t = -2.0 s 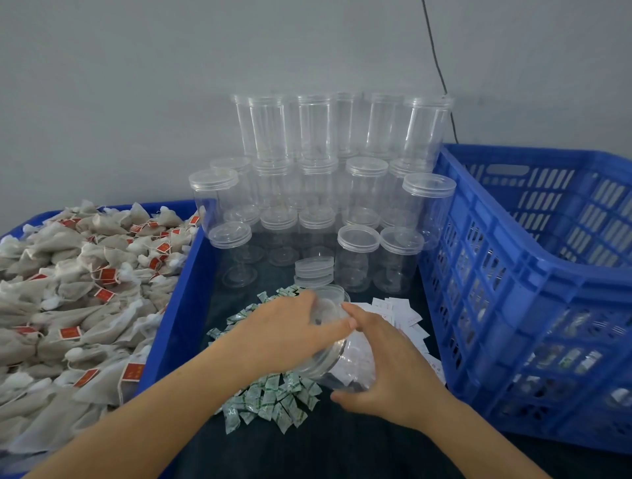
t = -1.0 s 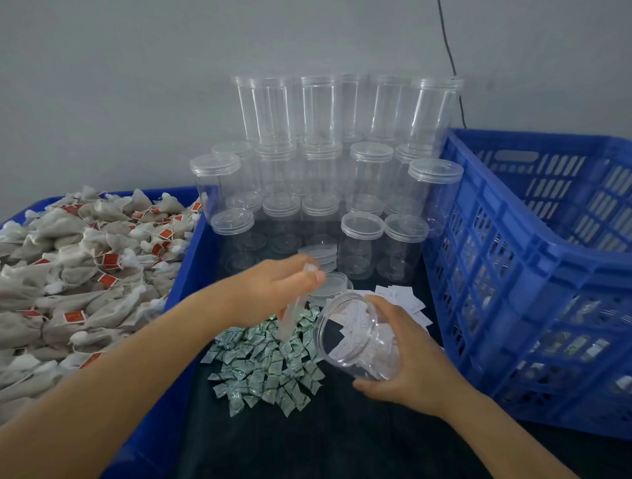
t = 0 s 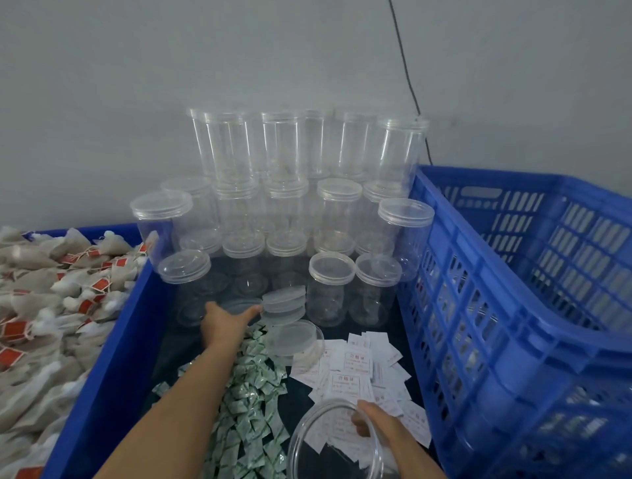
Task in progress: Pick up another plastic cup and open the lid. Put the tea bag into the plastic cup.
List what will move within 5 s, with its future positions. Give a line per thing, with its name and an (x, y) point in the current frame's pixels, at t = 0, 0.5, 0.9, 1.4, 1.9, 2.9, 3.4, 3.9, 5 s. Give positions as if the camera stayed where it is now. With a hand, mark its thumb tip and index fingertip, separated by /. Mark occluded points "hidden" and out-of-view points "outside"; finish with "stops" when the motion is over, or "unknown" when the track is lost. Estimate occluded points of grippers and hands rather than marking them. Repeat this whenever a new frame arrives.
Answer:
clear plastic cup: (344, 454) (338, 451) (288, 474) outside outside outside outside outside outside
left hand: (260, 306)/(214, 306) (260, 308)/(227, 311) (227, 312)/(205, 307) outside/(18, 363) outside (104, 474)/(118, 472) unknown
right hand: (348, 430)/(345, 421) (326, 466)/(332, 411) outside/(292, 398) outside/(169, 428) outside/(155, 438) outside/(95, 440) outside/(110, 423) outside/(130, 420) outside/(146, 438)

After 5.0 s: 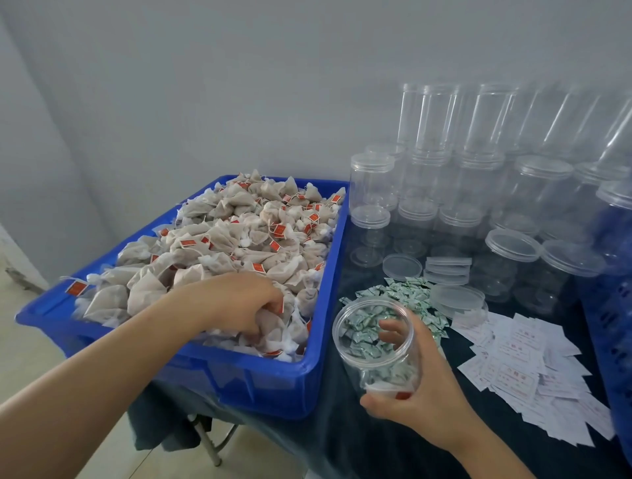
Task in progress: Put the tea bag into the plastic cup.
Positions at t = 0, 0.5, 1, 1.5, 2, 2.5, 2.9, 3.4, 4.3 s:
clear plastic cup: (380, 354) (382, 350) (384, 350) (391, 345) (397, 348) (397, 351) (391, 355) (392, 350) (396, 356)
tea bag with red tag: (388, 386) (391, 383) (392, 384) (395, 383) (397, 383) (400, 389) (399, 395) (400, 391) (407, 397)
tea bag with red tag: (269, 324) (300, 276) (366, 290) (396, 327) (412, 354) (409, 364) (409, 376) (416, 376) (419, 383)
left hand: (263, 335)/(276, 319) (290, 273)/(280, 271) (366, 280)/(357, 278) (397, 314)/(393, 307) (405, 326)/(395, 339) (404, 345)/(401, 348) (402, 375)/(405, 378) (370, 270)/(370, 278) (290, 269)/(290, 272)
right hand: (362, 409)/(382, 308) (367, 408)/(386, 307) (366, 402)/(387, 304) (369, 397)/(395, 300) (368, 395)/(399, 292) (369, 411)/(400, 298) (372, 416)/(400, 300) (375, 407)/(399, 300) (382, 419)/(404, 310)

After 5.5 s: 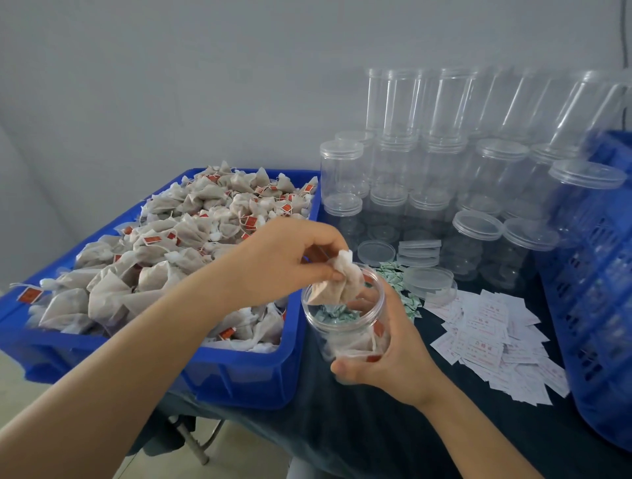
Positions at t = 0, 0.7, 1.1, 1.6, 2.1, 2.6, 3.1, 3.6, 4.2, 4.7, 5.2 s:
clear plastic cup: (350, 318) (350, 322) (353, 321) (349, 325) (345, 323) (346, 327) (343, 328) (345, 332) (348, 333) (349, 327) (353, 323)
tea bag with red tag: (355, 354) (351, 354) (355, 354) (352, 362) (352, 361) (354, 365) (352, 367) (356, 373) (358, 374) (359, 366) (362, 362)
tea bag with red tag: (366, 340) (364, 340) (368, 340) (367, 347) (366, 346) (369, 349) (365, 350) (368, 355) (372, 356) (372, 350) (375, 346)
tea bag with red tag: (338, 281) (358, 304) (349, 326) (344, 342) (346, 340) (345, 333) (341, 334) (345, 340) (348, 343) (349, 338) (353, 334)
pair of tea bags with red tags: hidden hidden hidden hidden hidden hidden (245, 289) (247, 289) (256, 277) (294, 253) (343, 239)
left hand: (340, 274)/(351, 268) (356, 281)/(350, 294) (349, 295)/(348, 307) (347, 311)/(346, 318) (354, 318)/(356, 317) (273, 247)/(283, 251) (242, 293)/(246, 286) (233, 284)/(245, 283) (250, 259)/(250, 266) (289, 218)/(295, 220) (337, 199)/(346, 201)
right hand: (332, 367)/(347, 275) (322, 366)/(350, 266) (328, 366)/(354, 270) (326, 377)/(349, 272) (322, 373)/(351, 269) (328, 383)/(350, 279) (326, 386)/(344, 283) (328, 393)/(349, 285) (333, 394)/(351, 289) (337, 387)/(353, 285) (336, 381)/(356, 278)

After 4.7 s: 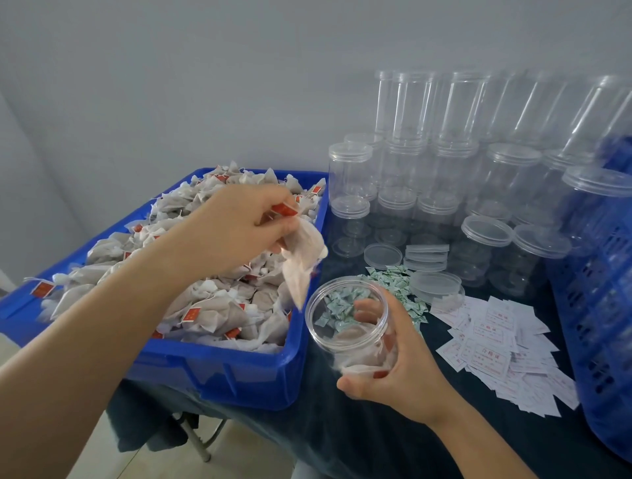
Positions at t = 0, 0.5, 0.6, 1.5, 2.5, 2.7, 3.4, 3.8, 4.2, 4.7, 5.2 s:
clear plastic cup: (354, 331) (359, 327) (360, 328) (371, 326) (370, 332) (370, 331) (377, 332) (376, 336) (372, 342) (380, 341) (429, 353)
tea bag with red tag: (363, 370) (366, 366) (368, 367) (379, 368) hidden hidden hidden hidden hidden hidden hidden
pair of tea bags with red tags: (301, 255) (351, 242) (358, 248) (368, 313) (377, 351) (376, 344) (379, 341) (377, 351) (381, 366) (385, 362) (432, 363)
left hand: (297, 220)/(303, 222) (346, 203)/(355, 205) (351, 204)/(361, 206) (366, 284)/(381, 285) (371, 340)/(384, 344) (390, 314)/(388, 314) (385, 273)/(390, 271) (374, 329)/(380, 349) (377, 356)/(385, 368) (382, 333)/(399, 355) (415, 283)/(425, 276)
right hand: (341, 390)/(360, 288) (340, 384)/(363, 282) (341, 383)/(366, 281) (349, 382)/(377, 280) (348, 387)/(372, 285) (350, 390)/(377, 283) (353, 386)/(379, 283) (353, 393)/(385, 288) (351, 406)/(376, 294) (357, 401)/(383, 292) (406, 408)/(433, 309)

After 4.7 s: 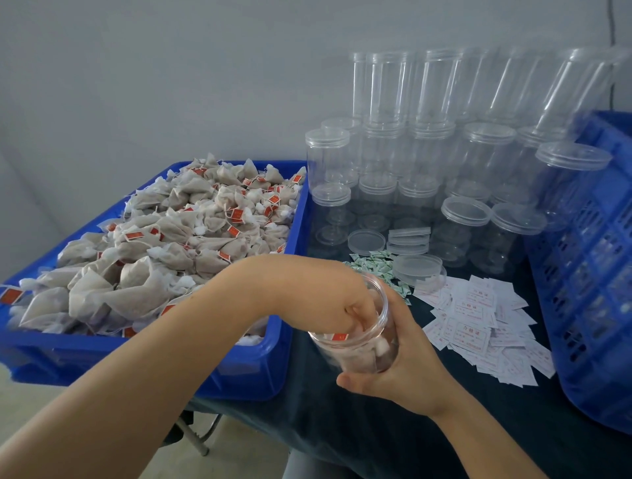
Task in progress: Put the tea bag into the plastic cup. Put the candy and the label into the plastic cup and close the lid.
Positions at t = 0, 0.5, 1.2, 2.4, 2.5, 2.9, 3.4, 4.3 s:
clear plastic cup: (357, 326) (408, 334) (451, 356) (454, 350) (456, 352) (459, 349) (485, 355) (523, 368)
pair of tea bags with red tags: (363, 346) (410, 343) (455, 366) (455, 358) (457, 358) (469, 359) (486, 365) (524, 375)
small green candy packet: hidden hidden hidden (444, 309) (453, 318) (471, 372) (498, 389) (535, 403)
left hand: (359, 318)/(378, 338) (392, 266)/(402, 258) (375, 332)/(363, 321) (451, 309)/(450, 305) (459, 317)/(462, 316) (458, 334)/(469, 343) (479, 256)/(487, 260) (466, 304)/(459, 300)
right hand: (338, 386)/(359, 277) (387, 389)/(410, 291) (425, 416)/(460, 326) (428, 406)/(460, 314) (429, 407)/(462, 313) (430, 402)/(469, 306) (458, 411)/(497, 317) (489, 424)/(535, 330)

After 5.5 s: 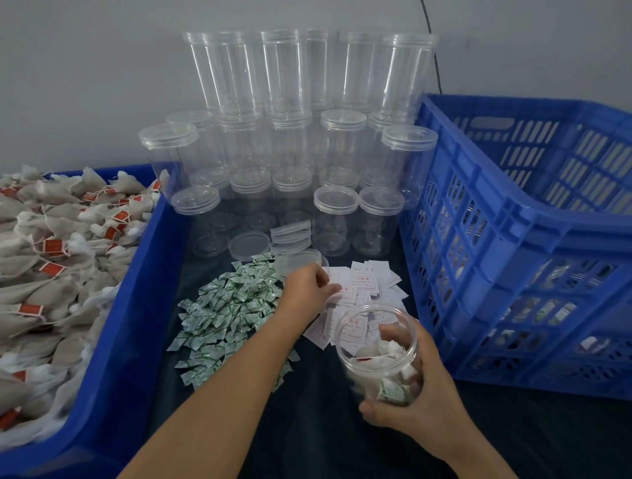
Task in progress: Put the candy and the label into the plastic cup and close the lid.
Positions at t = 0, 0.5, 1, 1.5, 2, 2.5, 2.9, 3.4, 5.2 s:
clear plastic cup: (380, 357) (381, 357) (381, 359) (368, 344) (336, 318) (332, 317) (327, 321) (323, 320) (588, 98)
pair of tea bags with red tags: (381, 363) (382, 364) (382, 367) (369, 354) (341, 335) hidden hidden hidden (559, 112)
small green candy packet: (392, 391) (393, 391) (393, 393) (382, 377) (345, 352) (337, 358) (334, 363) (336, 358) (574, 124)
white paper label with red print: (340, 279) (338, 280) (340, 285) (342, 249) (330, 303) (340, 331) (338, 338) (333, 326) (595, 100)
left hand: (337, 286)/(327, 284) (334, 289)/(325, 288) (332, 279)/(332, 297) (332, 246)/(336, 258) (323, 287)/(320, 288) (334, 302)/(349, 302) (337, 297)/(303, 343) (293, 311)/(277, 244) (395, 301)/(345, 237)
right hand: (358, 424)/(387, 320) (358, 423)/(388, 319) (361, 426)/(390, 322) (349, 412)/(380, 307) (313, 379)/(344, 276) (305, 373)/(332, 270) (302, 382)/(329, 272) (302, 382)/(333, 270) (569, 77)/(608, 39)

